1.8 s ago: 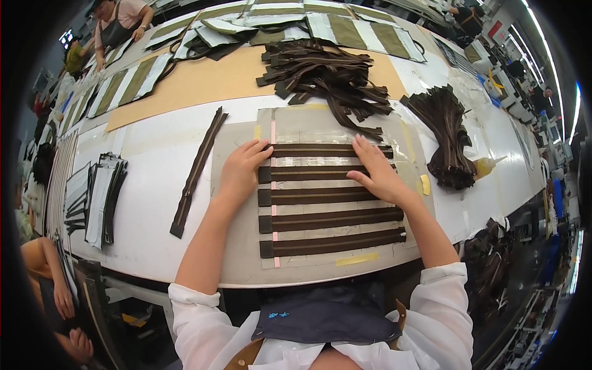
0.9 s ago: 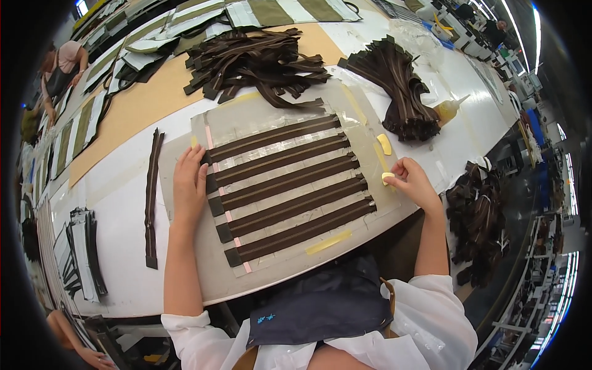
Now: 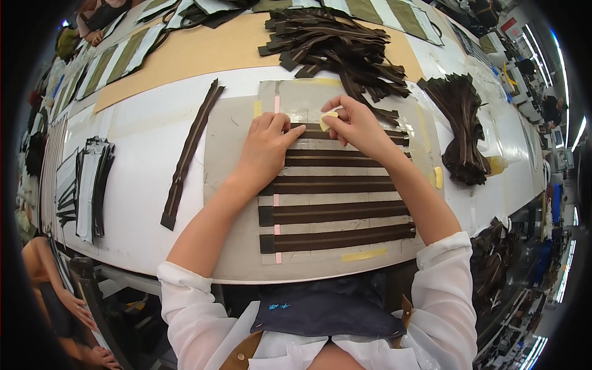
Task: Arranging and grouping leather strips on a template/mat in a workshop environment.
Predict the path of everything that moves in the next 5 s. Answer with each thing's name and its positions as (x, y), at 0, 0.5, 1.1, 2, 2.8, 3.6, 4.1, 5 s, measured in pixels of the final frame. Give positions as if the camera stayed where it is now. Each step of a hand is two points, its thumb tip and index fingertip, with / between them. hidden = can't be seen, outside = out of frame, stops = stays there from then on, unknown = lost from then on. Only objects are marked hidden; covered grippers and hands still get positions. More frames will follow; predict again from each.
yellow tailor's chalk: (327, 120) (317, 121) (317, 122) (318, 118) (317, 139) (320, 135) (320, 142) (319, 145)
right hand: (326, 119)/(327, 116) (314, 116)/(314, 115) (314, 116)/(314, 116) (315, 111)/(317, 112) (314, 132)/(316, 131) (317, 128)/(318, 129) (316, 137)/(323, 136) (314, 140)/(322, 139)

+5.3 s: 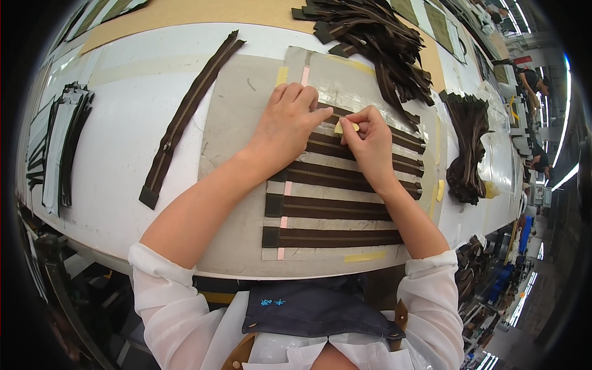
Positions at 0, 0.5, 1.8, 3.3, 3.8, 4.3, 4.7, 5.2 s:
yellow tailor's chalk: (343, 128) (340, 154) (339, 162) (336, 178) (332, 189) (331, 190) (334, 193) (329, 194)
right hand: (341, 121)/(349, 123) (338, 145)/(346, 146) (340, 153)/(348, 155) (337, 168)/(347, 172) (330, 180)/(342, 183) (331, 180)/(341, 184) (335, 186)/(344, 190) (330, 188)/(341, 193)

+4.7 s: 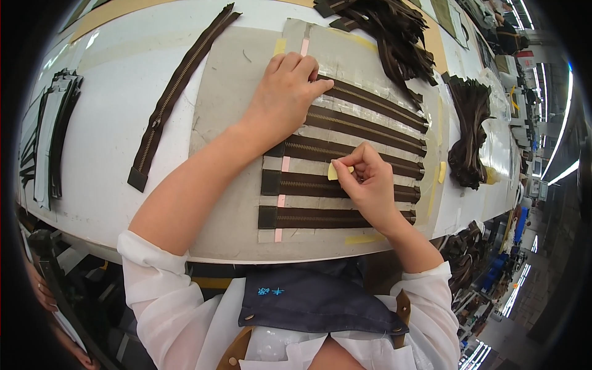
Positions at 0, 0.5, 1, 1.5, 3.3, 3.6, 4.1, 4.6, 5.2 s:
yellow tailor's chalk: (335, 171) (329, 173) (329, 172) (332, 189) (325, 205) (324, 205) (324, 205) (329, 212) (321, 231)
right hand: (335, 164)/(345, 169) (330, 166)/(342, 171) (330, 165)/(341, 172) (334, 178)/(346, 185) (326, 199)/(336, 204) (325, 200)/(336, 205) (325, 199)/(337, 206) (334, 204)/(344, 210) (321, 225)/(332, 229)

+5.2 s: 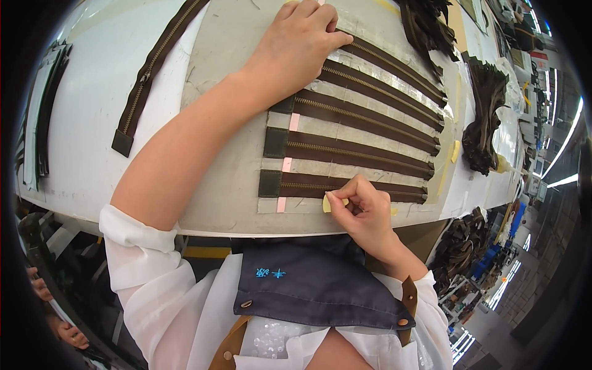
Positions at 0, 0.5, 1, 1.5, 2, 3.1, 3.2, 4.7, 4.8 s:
yellow tailor's chalk: (329, 203) (329, 205) (379, 194) (350, 201) (333, 197) (450, 183) stops
right hand: (329, 196)/(340, 201) (329, 197)/(342, 202) (388, 190)/(397, 190) (344, 202)/(351, 190) (325, 195)/(334, 191) (425, 190)/(433, 185) (418, 192)/(426, 185) (425, 181)/(431, 173) (423, 159)/(432, 154)

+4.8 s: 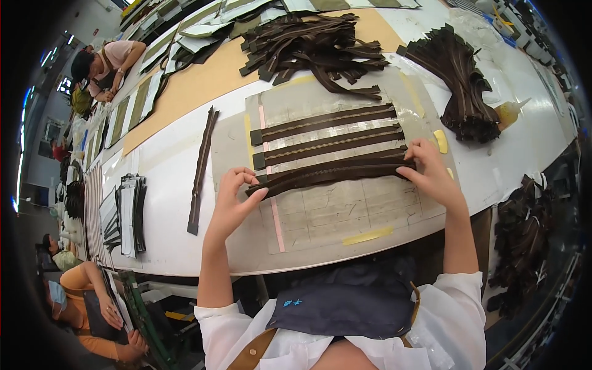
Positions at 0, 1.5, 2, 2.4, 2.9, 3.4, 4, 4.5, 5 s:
set of five brown zippers: (331, 168) (324, 126) (336, 148) (336, 155) (359, 146) (497, 119) (479, 105) (463, 95) hidden
left hand: (262, 193)/(253, 186) (259, 150)/(251, 142) (268, 158)/(259, 148) (280, 168)/(273, 151) (345, 235)/(332, 124) (461, 205)/(465, 191) (430, 179)/(439, 162) (353, 176)/(362, 168) (285, 163)/(293, 157)
right hand: (403, 171)/(408, 161) (392, 134)/(394, 122) (406, 152)/(407, 138) (378, 176)/(372, 120) (366, 177)/(363, 149) (527, 48)/(516, 45) (487, 76)/(492, 81) (437, 62)/(462, 48) (408, 48)/(415, 52)

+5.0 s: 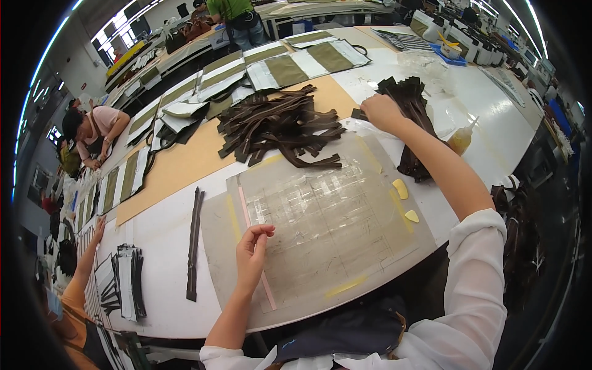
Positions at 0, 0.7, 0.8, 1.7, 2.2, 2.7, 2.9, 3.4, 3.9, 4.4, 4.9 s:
brown zipper with dark end tab: hidden (258, 211) (261, 216) (296, 226) (247, 229) (307, 279) stops
brown zipper with dark end tab: hidden hidden hidden hidden hidden hidden hidden (276, 205) (273, 209) (276, 211) (269, 187)
brown zipper with dark end tab: hidden hidden hidden hidden hidden hidden hidden (284, 169) (284, 169) (284, 169) (298, 159)
left hand: (266, 235)/(273, 229) (269, 234)/(275, 228) (276, 237)/(285, 236) (264, 263)/(265, 276) (161, 289)/(182, 310) (356, 286)/(364, 274) (343, 248)/(354, 245) (273, 210)/(287, 207) (288, 219)/(291, 218) (299, 228)/(293, 224) (271, 184)/(275, 182)
right hand: (361, 110)/(368, 111) (259, 220)/(264, 214) (261, 222)/(265, 218) (345, 174)/(353, 188) (352, 177)/(362, 189) (340, 160)/(346, 153) (329, 138)/(331, 129) (291, 220)/(291, 221) (304, 220)/(307, 221) (313, 169)/(313, 161) (332, 136)/(339, 129)

